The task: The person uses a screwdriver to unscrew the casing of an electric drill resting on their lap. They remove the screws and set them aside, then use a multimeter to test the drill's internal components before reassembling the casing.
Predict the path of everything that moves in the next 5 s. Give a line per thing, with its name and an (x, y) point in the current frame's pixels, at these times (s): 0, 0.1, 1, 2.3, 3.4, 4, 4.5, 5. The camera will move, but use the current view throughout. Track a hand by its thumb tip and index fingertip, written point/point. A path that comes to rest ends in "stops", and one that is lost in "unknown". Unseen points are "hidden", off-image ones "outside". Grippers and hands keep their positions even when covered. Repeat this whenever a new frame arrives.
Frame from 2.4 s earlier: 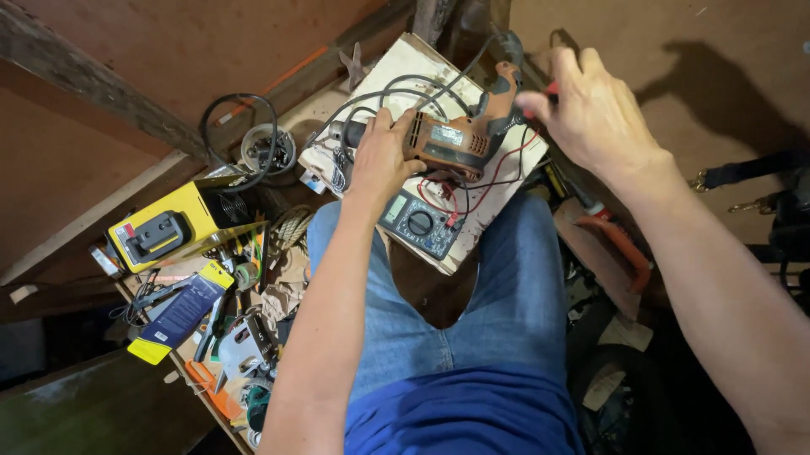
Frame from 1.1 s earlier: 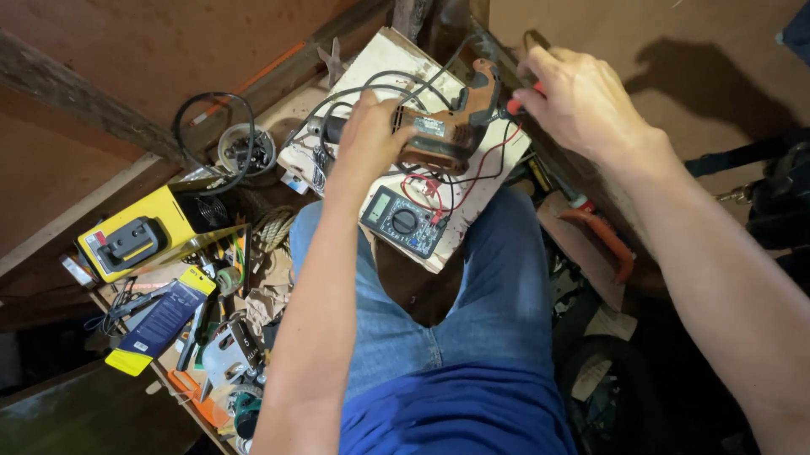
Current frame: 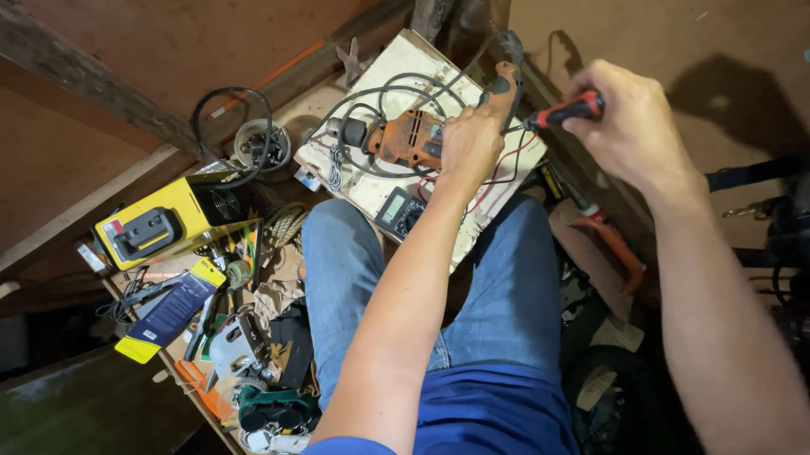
red and black screwdriver: (551, 118) (555, 124) (542, 228) (550, 232) (548, 233) (552, 232) (559, 237) (520, 282)
clear plastic container: hidden hidden (98, 415) (141, 404) (195, 334) (298, 245) (309, 258) (469, 304)
left hand: (479, 140)/(487, 143) (482, 132)/(490, 128) (502, 123)/(502, 123) (117, 430)/(165, 415) (215, 359)/(217, 346) (283, 253)/(280, 264) (290, 262)/(289, 275) (441, 288)/(430, 301)
right hand: (568, 123)/(573, 100) (573, 132)/(582, 113) (560, 240)/(561, 244) (567, 249)/(555, 240) (565, 249)/(561, 242) (571, 245)/(566, 247) (559, 262)/(550, 237) (493, 291)/(495, 276)

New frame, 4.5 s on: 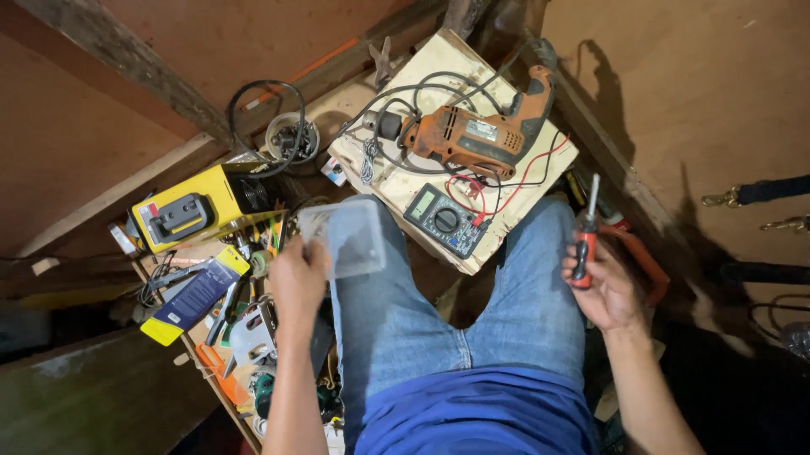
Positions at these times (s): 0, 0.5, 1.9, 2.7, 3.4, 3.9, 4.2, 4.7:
red and black screwdriver: (587, 236) (546, 278) (568, 256) (559, 219) (496, 132) (492, 142) stops
clear plastic container: (343, 239) (500, 292) (526, 260) (365, 194) (310, 130) (437, 36) (423, 28) (439, 41)
left hand: (318, 246)/(315, 259) (467, 279)/(454, 292) (469, 281)/(468, 257) (318, 218)/(319, 215) (261, 166)/(269, 165) (396, 44)/(404, 53) (381, 17)/(392, 24) (418, 37)/(408, 25)
right hand: (586, 261)/(578, 236) (519, 285)/(521, 271) (540, 257)/(545, 260) (530, 230)/(540, 223) (481, 171)/(491, 117) (489, 174)/(488, 116) (476, 178)/(488, 119) (478, 179)/(490, 119)

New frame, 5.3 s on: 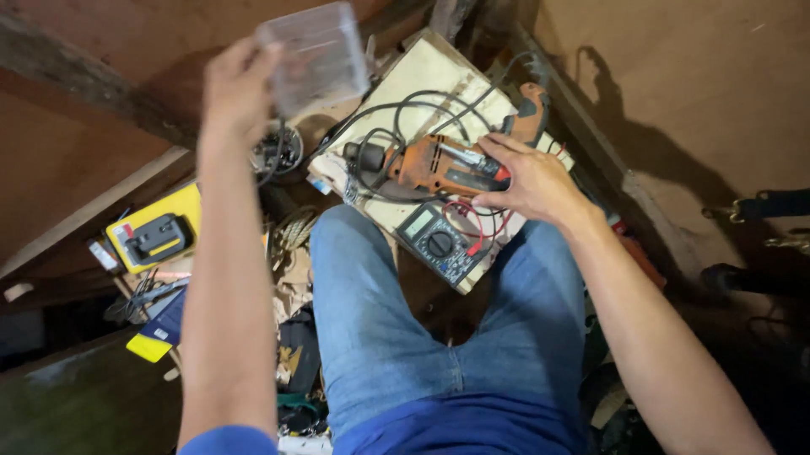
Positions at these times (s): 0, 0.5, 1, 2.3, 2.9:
red and black screwdriver: (487, 166) (501, 183) (466, 245) (488, 224) (493, 216)
clear plastic container: (314, 58) (331, 233) (395, 260) (418, 221) (422, 210)
left hand: (277, 47)/(280, 34) (294, 223)/(289, 205) (363, 243)/(359, 224) (344, 278)/(332, 279) (315, 336)/(312, 339)
right hand: (473, 204)/(480, 138) (475, 199)/(483, 182) (437, 259)/(435, 233) (456, 227)/(455, 219) (461, 218)/(460, 207)

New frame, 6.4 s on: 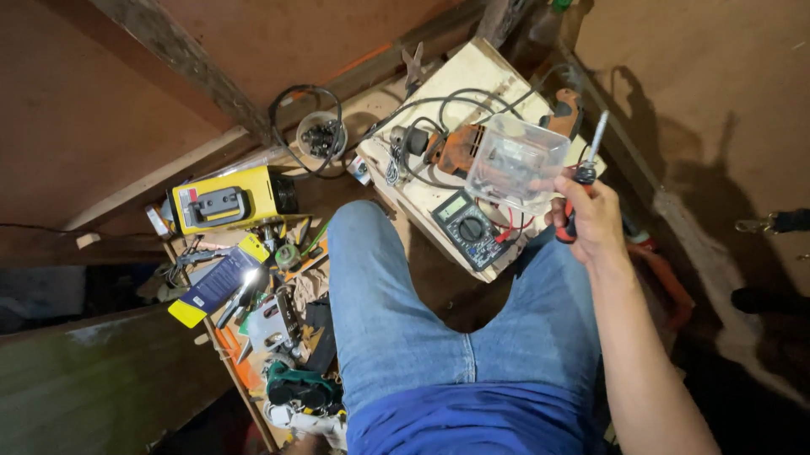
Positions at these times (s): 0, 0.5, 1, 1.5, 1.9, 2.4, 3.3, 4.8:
red and black screwdriver: (583, 177) (547, 239) (555, 247) (547, 236) (545, 228) (544, 228) (535, 230) (474, 233)
clear plastic container: (516, 163) (485, 231) (495, 238) (487, 231) (489, 224) (487, 224) (479, 225) (415, 238)
yellow product box: (229, 201) (229, 201) (226, 202) (231, 194) (242, 189) (246, 187) (284, 174) (326, 202)
right hand: (555, 180)/(556, 180) (525, 242)/(524, 244) (532, 247)/(531, 250) (525, 241)/(527, 248) (519, 233)/(518, 233) (522, 234)/(513, 220) (512, 234)/(503, 227) (454, 241)/(451, 242)

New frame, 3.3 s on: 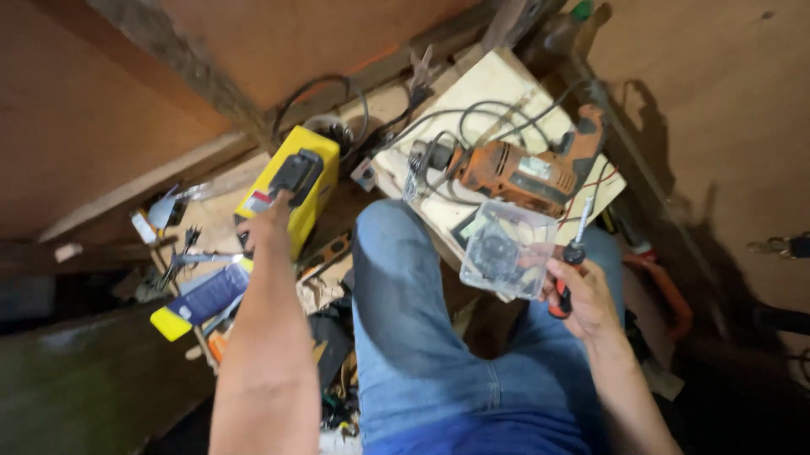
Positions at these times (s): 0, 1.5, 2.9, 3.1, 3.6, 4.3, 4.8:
red and black screwdriver: (571, 258) (504, 258) (599, 330) (595, 319) (593, 307) (626, 284) (612, 251)
clear plastic container: (508, 249) (437, 259) (347, 208) stops
yellow product box: (291, 185) (336, 216) stops
left hand: (297, 197)/(245, 230) (376, 277)/(375, 248) (316, 241)/(302, 234) (403, 251)/(399, 233) (511, 206)/(521, 126) (488, 203)/(517, 150) (502, 205)/(515, 146)
right hand: (547, 261)/(534, 252) (482, 266)/(478, 266) (579, 333)/(572, 315) (580, 343)/(583, 316) (599, 326)/(595, 298) (637, 304)/(645, 285) (615, 263)/(626, 247)

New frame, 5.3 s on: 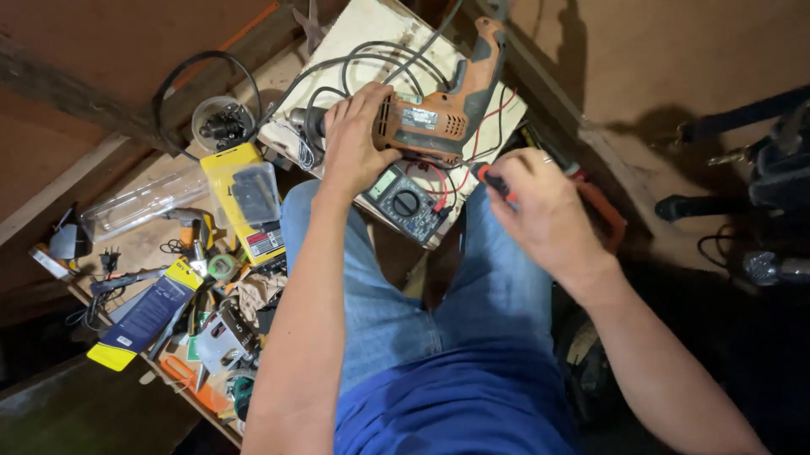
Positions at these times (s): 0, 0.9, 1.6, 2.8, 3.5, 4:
red and black screwdriver: (491, 179) (489, 148) (483, 150) (480, 142) stops
left hand: (402, 156)/(390, 88) (404, 154)/(390, 85) (405, 159)/(391, 89) (466, 151)/(468, 144) (463, 149)/(465, 148) (471, 151)/(468, 134)
right hand: (491, 190)/(492, 180) (523, 156)/(500, 170) (489, 163)/(487, 154) (478, 161)/(480, 136) (469, 131)/(498, 126) (463, 127)/(504, 122)

